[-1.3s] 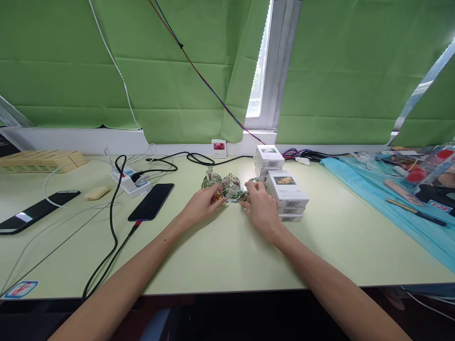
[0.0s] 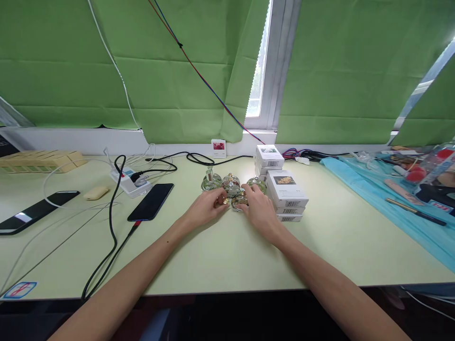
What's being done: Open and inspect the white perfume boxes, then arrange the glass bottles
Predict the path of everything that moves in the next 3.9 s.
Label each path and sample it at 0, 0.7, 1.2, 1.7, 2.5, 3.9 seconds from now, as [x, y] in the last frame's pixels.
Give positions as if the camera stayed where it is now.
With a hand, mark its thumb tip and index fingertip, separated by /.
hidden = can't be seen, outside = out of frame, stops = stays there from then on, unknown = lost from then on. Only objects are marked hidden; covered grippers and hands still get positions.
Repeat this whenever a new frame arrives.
left hand: [228, 205]/[224, 203] [216, 212]/[217, 211] [219, 210]/[216, 214] [223, 209]/[220, 214] [226, 189]/[221, 196] [238, 203]/[235, 197]
right hand: [239, 204]/[242, 191] [239, 203]/[241, 191] [237, 203]/[239, 190] [237, 203]/[238, 192] [232, 199]/[234, 187] [244, 187]/[243, 191]

